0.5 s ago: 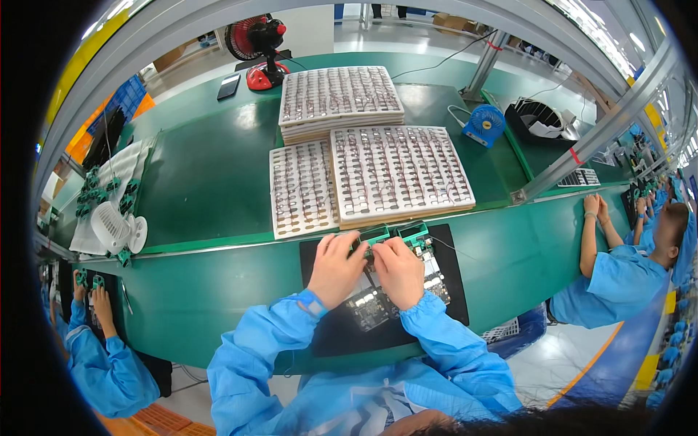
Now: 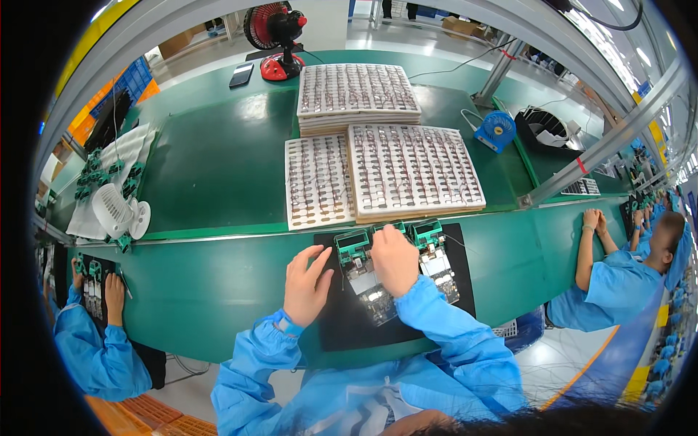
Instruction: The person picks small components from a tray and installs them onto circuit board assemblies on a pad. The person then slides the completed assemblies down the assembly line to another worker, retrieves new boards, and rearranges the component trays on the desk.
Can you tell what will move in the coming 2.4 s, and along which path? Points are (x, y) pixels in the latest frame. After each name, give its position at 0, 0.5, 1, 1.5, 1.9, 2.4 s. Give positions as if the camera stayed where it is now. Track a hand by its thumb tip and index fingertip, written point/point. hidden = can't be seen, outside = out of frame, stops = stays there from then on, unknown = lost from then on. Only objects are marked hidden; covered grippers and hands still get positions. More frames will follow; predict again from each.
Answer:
black pad with three circuit board assemblies: (395, 287) (395, 288) (478, 292) (547, 269) (556, 261) (556, 261)
left hand: (328, 274)/(329, 251) (308, 271)/(309, 256) (400, 284)/(391, 265) (498, 273)/(493, 250) (452, 303)/(457, 298) (448, 311)/(459, 309)
right hand: (381, 246)/(382, 245) (520, 280)/(520, 286) (505, 333)/(505, 329) (538, 308)/(542, 306) (504, 270)/(505, 265) (467, 145)/(466, 145)

